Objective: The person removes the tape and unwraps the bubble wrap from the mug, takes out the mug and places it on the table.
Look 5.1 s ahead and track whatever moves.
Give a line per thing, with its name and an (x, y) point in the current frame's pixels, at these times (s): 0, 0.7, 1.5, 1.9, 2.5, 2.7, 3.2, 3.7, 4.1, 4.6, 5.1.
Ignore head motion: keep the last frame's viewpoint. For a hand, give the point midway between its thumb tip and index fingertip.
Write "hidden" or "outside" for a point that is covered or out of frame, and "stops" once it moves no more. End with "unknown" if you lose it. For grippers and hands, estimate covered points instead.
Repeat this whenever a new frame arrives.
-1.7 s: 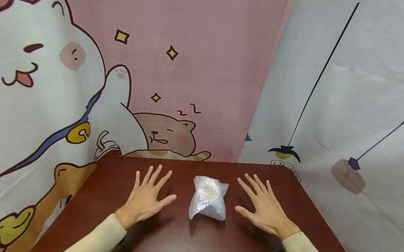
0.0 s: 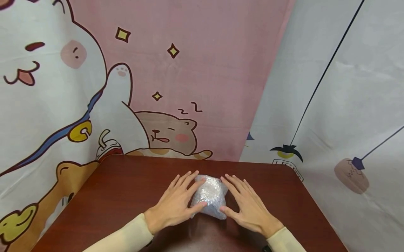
left hand: (210, 192) (219, 198) stops
right hand: (225, 193) (223, 194) (232, 199) (230, 201) (228, 201) (227, 200) stops

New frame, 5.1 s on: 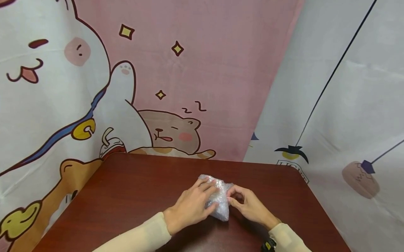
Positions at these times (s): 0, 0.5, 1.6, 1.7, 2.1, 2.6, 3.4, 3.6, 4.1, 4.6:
clear bubble wrap sheet: (218, 197) (218, 197) (218, 197) (218, 197) (218, 195) (218, 195) (213, 189) stops
left hand: (223, 196) (221, 194) (221, 194) (220, 194) (222, 197) (221, 196) (215, 191) stops
right hand: (231, 199) (230, 200) (228, 208) (227, 208) (225, 208) (224, 208) (217, 201) (216, 199) (216, 201) (222, 197)

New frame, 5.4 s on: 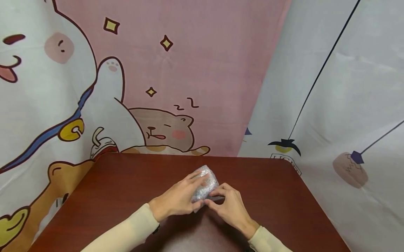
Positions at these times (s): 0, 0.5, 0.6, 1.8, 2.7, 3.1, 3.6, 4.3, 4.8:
clear bubble wrap sheet: (206, 184) (205, 185) (205, 185) (203, 196) (203, 202) stops
left hand: (210, 189) (209, 190) (209, 190) (210, 187) (220, 186) (219, 187) (220, 190) (220, 186) (220, 186)
right hand: (211, 199) (211, 200) (211, 200) (210, 190) (212, 191) (215, 196) (214, 200) (218, 192) (219, 193)

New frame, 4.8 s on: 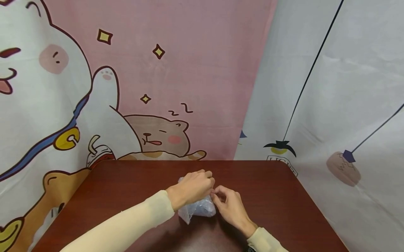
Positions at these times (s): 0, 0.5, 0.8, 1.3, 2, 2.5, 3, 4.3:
strip of clear tape: hidden hidden hidden (210, 199) (210, 201) (215, 189) (213, 193) hidden
left hand: (216, 189) (214, 192) (214, 191) (211, 193) (208, 194) (209, 194) (209, 193) (208, 188)
right hand: (215, 196) (213, 198) (214, 201) (214, 201) (214, 206) (222, 193) (220, 192) (215, 195)

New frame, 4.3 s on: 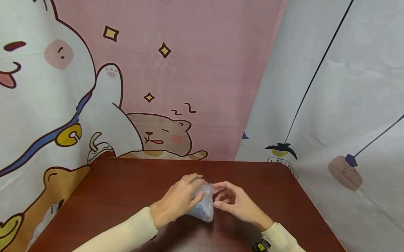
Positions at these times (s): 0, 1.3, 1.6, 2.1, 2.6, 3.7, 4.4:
clear bubble wrap sheet: (202, 202) (186, 198) (184, 197) (180, 196) (177, 195) stops
strip of clear tape: hidden (179, 163) (174, 161) (158, 161) (143, 165) (135, 168) hidden
left hand: (210, 188) (188, 170) (182, 168) (169, 168) (156, 173) (147, 178) (146, 180)
right hand: (217, 196) (200, 201) (199, 201) (199, 200) (200, 199) (202, 203) (202, 203)

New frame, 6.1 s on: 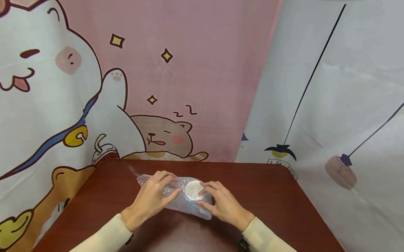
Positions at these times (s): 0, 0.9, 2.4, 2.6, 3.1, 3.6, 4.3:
left hand: (183, 187) (198, 191) stops
right hand: (203, 201) (203, 200) (201, 193) (200, 192) (201, 190) (201, 193) (208, 195)

